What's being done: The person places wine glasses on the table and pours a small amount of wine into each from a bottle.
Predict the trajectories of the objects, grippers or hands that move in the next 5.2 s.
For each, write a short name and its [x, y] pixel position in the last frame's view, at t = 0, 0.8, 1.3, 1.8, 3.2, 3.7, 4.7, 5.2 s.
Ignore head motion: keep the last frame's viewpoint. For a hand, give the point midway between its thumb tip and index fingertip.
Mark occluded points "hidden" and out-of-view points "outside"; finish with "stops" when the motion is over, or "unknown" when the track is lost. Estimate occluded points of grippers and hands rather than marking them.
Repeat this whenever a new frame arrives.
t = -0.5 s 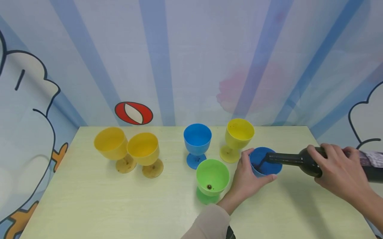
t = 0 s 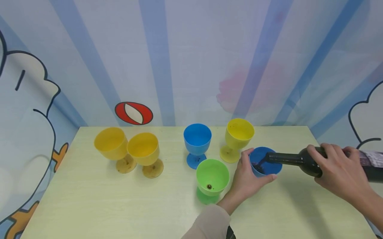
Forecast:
dark green wine bottle: [330, 163] [330, 164] [330, 166] [330, 167] [325, 177] [322, 175] [312, 167] [310, 167]
right hand: [305, 160] [305, 161] [305, 162] [305, 164] [305, 169] [304, 167] [295, 159] [294, 159]

